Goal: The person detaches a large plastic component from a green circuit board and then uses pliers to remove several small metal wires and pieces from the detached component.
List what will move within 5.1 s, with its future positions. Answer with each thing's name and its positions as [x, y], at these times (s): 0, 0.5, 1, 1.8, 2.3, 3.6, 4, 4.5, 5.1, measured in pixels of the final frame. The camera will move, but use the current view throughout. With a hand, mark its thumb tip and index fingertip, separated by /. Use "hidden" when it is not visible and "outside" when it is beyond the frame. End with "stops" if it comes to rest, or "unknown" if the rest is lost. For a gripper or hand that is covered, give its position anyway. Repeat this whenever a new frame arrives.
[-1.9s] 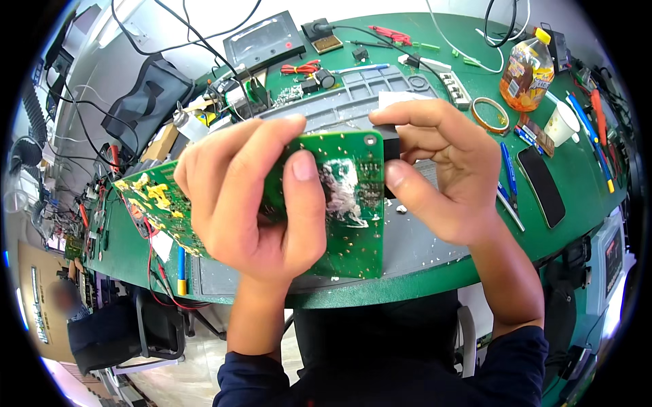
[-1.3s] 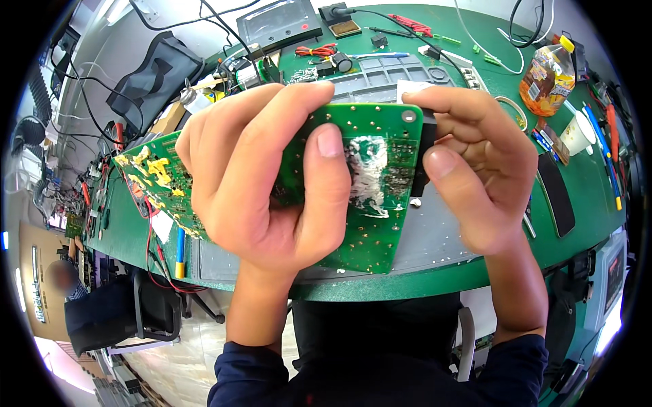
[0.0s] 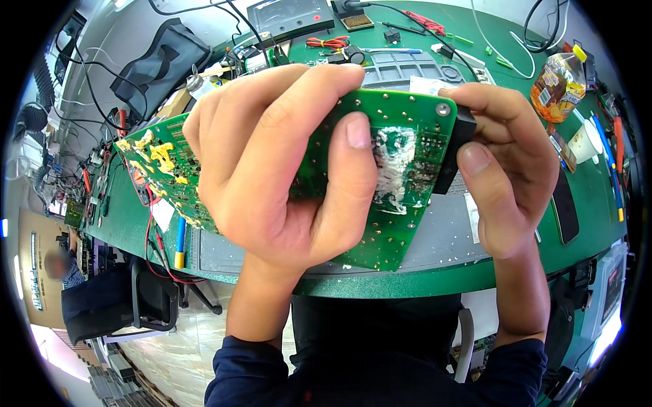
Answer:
black plastic connector block: [455, 147] [458, 149] [463, 139] [461, 135] [462, 135] [463, 136] [467, 133] [466, 136] [465, 138]
left hand: [344, 113]/[340, 67] [350, 119]/[340, 70] [370, 125]/[345, 73] [366, 116]/[346, 68] [368, 115]/[348, 66] [362, 114]/[341, 67] [362, 116]/[345, 67] [365, 118]/[344, 70] [366, 125]/[351, 69]
right hand: [475, 153]/[454, 92] [478, 156]/[459, 89] [445, 168]/[452, 84] [461, 149]/[457, 83] [452, 158]/[454, 86] [446, 160]/[447, 82] [451, 166]/[448, 79] [455, 163]/[444, 78] [452, 171]/[437, 85]

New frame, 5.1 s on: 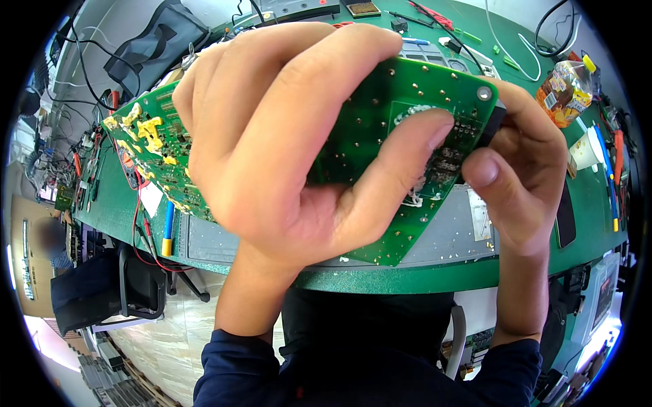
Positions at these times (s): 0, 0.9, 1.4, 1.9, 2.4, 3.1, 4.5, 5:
green circuit board: [326, 161] [327, 157] [319, 152] [324, 159] [326, 153] [327, 160] [336, 172] [331, 160]
black plastic connector block: [491, 130] [483, 140] [487, 128] [496, 134] [488, 126] [493, 134] [497, 148] [486, 142]
left hand: [387, 104]/[380, 39] [412, 96]/[408, 31] [396, 95]/[379, 30] [409, 102]/[392, 34] [415, 95]/[398, 33] [407, 101]/[397, 34] [378, 113]/[374, 44] [401, 118]/[366, 43]
right hand: [480, 163]/[461, 73] [512, 147]/[460, 73] [474, 162]/[456, 68] [481, 167]/[464, 73] [478, 160]/[448, 69] [475, 174]/[452, 81] [465, 198]/[466, 82] [450, 194]/[459, 94]

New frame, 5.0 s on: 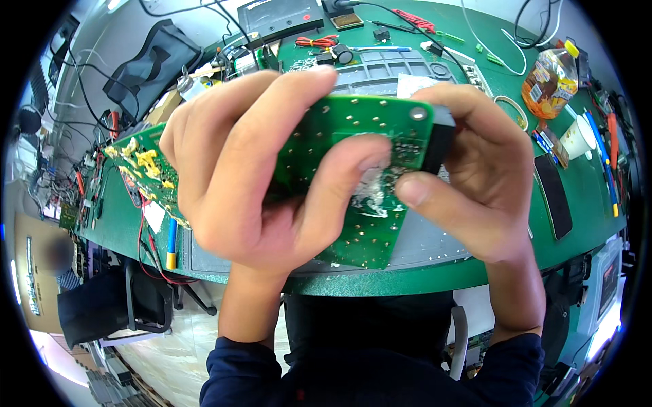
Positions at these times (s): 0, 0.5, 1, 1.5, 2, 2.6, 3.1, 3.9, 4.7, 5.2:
green circuit board: [289, 177] [293, 202] [258, 281] [234, 355] [254, 367] [242, 364] stops
black plastic connector block: [439, 144] [406, 179] [378, 282] [356, 398] outside outside outside outside stops
left hand: [349, 134]/[307, 74] [358, 199]/[269, 113] [349, 308]/[229, 274] outside outside outside outside [299, 404]/outside [304, 405]/outside [305, 387]/outside
right hand: [408, 198]/[408, 102] [385, 235]/[394, 154] [370, 310]/[387, 257] [362, 364]/[356, 381] [348, 382]/[351, 398] [352, 385]/[352, 401] [358, 393]/[356, 398] outside/[355, 406] outside outside/[355, 403]

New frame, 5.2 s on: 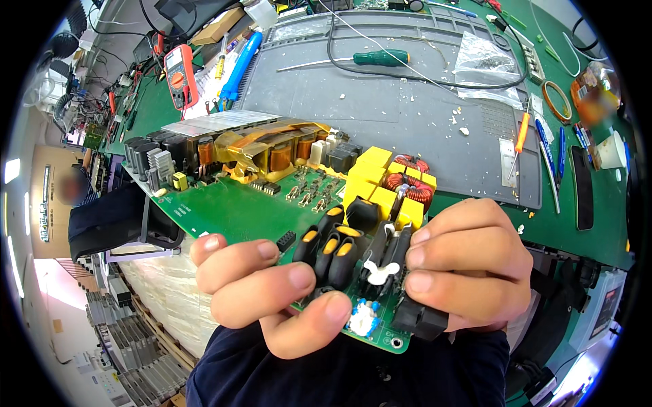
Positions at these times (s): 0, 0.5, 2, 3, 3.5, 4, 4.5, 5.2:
green circuit board: [290, 209] [333, 188] [370, 181] [394, 88] [368, 69] [374, 79] stops
black plastic connector block: [420, 316] [434, 281] [411, 281] [475, 96] [505, 87] [517, 91] [526, 97] [515, 92]
left hand: [359, 257]/[356, 312] [366, 259]/[357, 268] [335, 241]/[282, 253] [462, 91]/[394, 4] [455, 61]/outside [452, 58]/outside [458, 65]/[443, 0] [453, 58]/outside
right hand: [402, 302]/[418, 279] [418, 252]/[435, 239] [421, 240]/[438, 228] [471, 144]/[487, 77] [484, 124]/[494, 57] [490, 123]/[507, 61] [490, 128]/[513, 65] [485, 118]/[502, 62]

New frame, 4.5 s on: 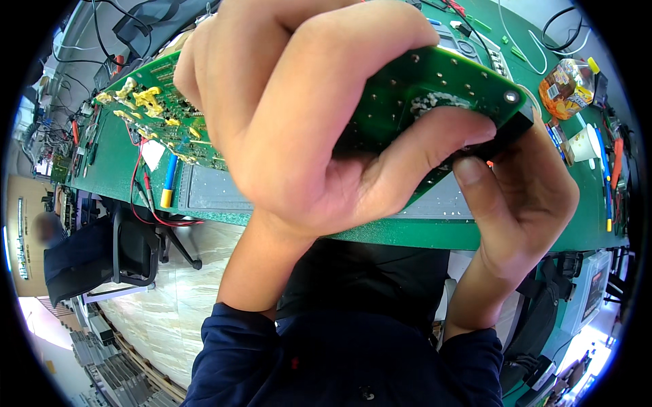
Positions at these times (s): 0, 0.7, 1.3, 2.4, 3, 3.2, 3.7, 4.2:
black plastic connector block: [511, 130] [501, 128] [501, 127] [504, 129] [510, 125] [507, 117] [509, 114] [500, 121]
left hand: [439, 102]/[435, 29] [433, 92]/[444, 29] [443, 96]/[441, 30] [441, 99]/[448, 32] [434, 92]/[436, 30] [444, 89]/[445, 35] [447, 82]/[449, 31] [428, 85]/[396, 30]
right hand: [471, 168]/[498, 93] [466, 159]/[488, 92] [469, 156]/[481, 86] [467, 160]/[487, 90] [472, 149]/[483, 71] [473, 137]/[476, 65] [474, 136]/[485, 73] [452, 147]/[479, 70]

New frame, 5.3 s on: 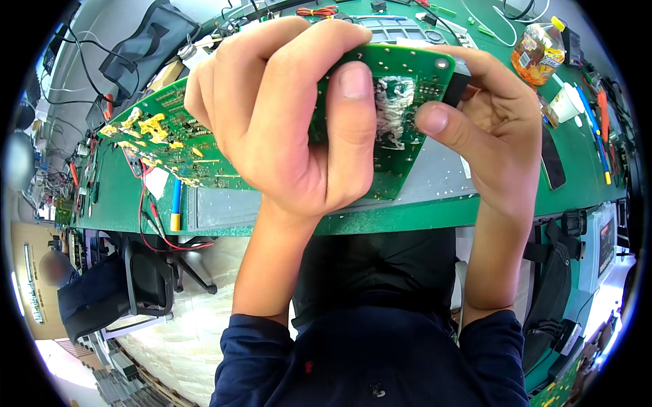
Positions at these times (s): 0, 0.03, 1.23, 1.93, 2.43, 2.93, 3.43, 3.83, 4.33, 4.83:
green circuit board: [314, 122] [314, 122] [315, 122] [311, 98] [318, 89] [326, 89] [328, 86] stops
black plastic connector block: [455, 90] [457, 90] [463, 86] [436, 64] [437, 56] [442, 58] [437, 62] [441, 64] [433, 65] [430, 63]
left hand: [350, 64]/[345, 30] [349, 64]/[346, 29] [374, 58]/[364, 36] [378, 13]/outside [375, 19]/[366, 1] [372, 42]/[364, 26] [374, 49]/[367, 32] [376, 50]/[368, 31] [378, 50]/[370, 31] [382, 46]/[371, 26]
right hand: [423, 117]/[423, 47] [424, 117]/[424, 47] [440, 86]/[435, 40] [419, 34]/[405, 19] [422, 40]/[410, 17] [441, 42]/[414, 23] [454, 43]/[411, 24] [457, 43]/[419, 25] [456, 46]/[410, 16] [460, 51]/[407, 28]

